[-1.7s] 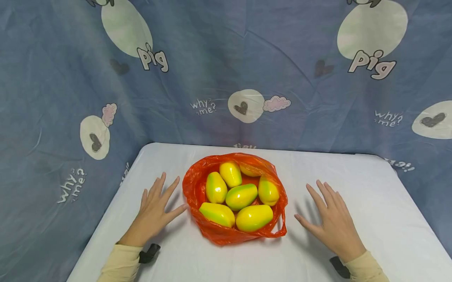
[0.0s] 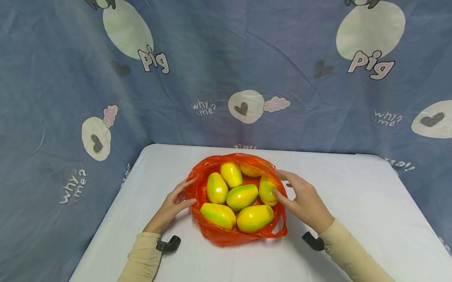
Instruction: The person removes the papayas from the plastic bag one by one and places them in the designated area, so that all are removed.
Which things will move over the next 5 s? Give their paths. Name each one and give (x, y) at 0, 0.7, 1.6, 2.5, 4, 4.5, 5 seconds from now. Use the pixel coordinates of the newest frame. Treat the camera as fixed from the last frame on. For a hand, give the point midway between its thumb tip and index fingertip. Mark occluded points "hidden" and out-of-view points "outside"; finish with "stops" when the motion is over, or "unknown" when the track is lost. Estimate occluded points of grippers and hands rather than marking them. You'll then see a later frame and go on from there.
yellow-green papaya: (217, 188) (217, 188) (217, 188) (214, 189) (214, 182) (221, 176) (233, 173)
right hand: (267, 182) (234, 176) (207, 182) (203, 189) (203, 180) (211, 174) (226, 171)

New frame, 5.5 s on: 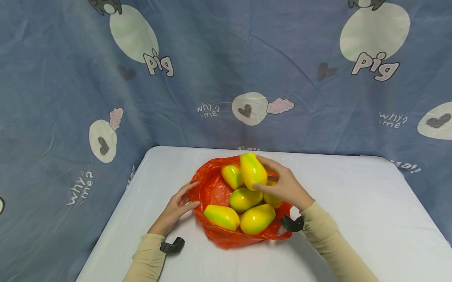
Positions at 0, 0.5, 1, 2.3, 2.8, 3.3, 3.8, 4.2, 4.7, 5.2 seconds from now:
yellow-green papaya: (254, 172) (273, 171) (288, 174) (307, 188) stops
right hand: (247, 170) (267, 170) (283, 174) (301, 184) stops

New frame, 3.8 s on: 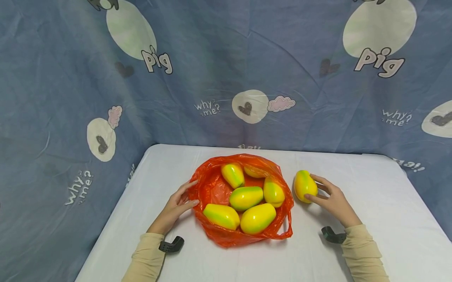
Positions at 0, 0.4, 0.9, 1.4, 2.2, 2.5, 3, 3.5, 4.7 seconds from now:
right hand: (300, 184) (299, 185) (301, 184) (300, 184) (303, 183) (307, 181) (312, 177) (306, 174) (240, 173)

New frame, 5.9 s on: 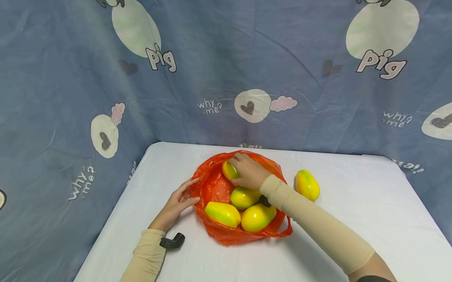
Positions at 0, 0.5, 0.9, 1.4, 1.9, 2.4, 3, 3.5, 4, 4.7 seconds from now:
yellow-green papaya: (232, 172) (231, 172) (230, 172) (229, 172) (229, 171) (231, 171) (236, 170) (243, 168) (259, 163) (285, 166)
right hand: (222, 171) (221, 170) (219, 171) (219, 171) (218, 171) (219, 169) (227, 168) (236, 165) (253, 160) (280, 163)

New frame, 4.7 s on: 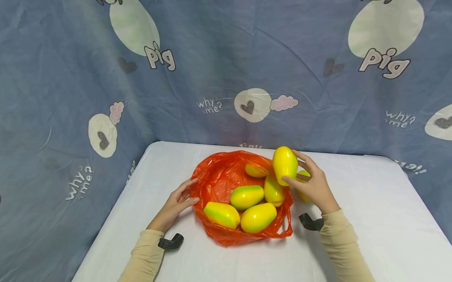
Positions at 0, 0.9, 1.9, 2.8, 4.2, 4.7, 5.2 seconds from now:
yellow-green papaya: (285, 166) (321, 168) (330, 179) (325, 183) (320, 183) stops
right hand: (280, 163) (316, 165) (324, 176) (318, 180) (321, 178) (323, 176) (316, 174)

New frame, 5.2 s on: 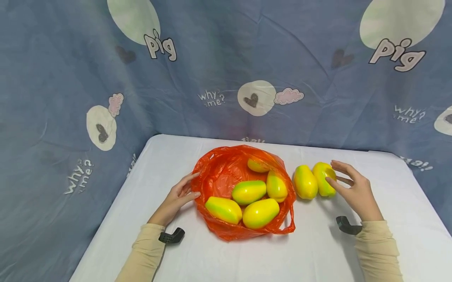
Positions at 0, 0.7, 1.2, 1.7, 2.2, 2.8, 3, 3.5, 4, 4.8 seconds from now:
right hand: (320, 170) (294, 167) (270, 172) (255, 173) (242, 176) (235, 185) (235, 190) (230, 192) (235, 192) (235, 189)

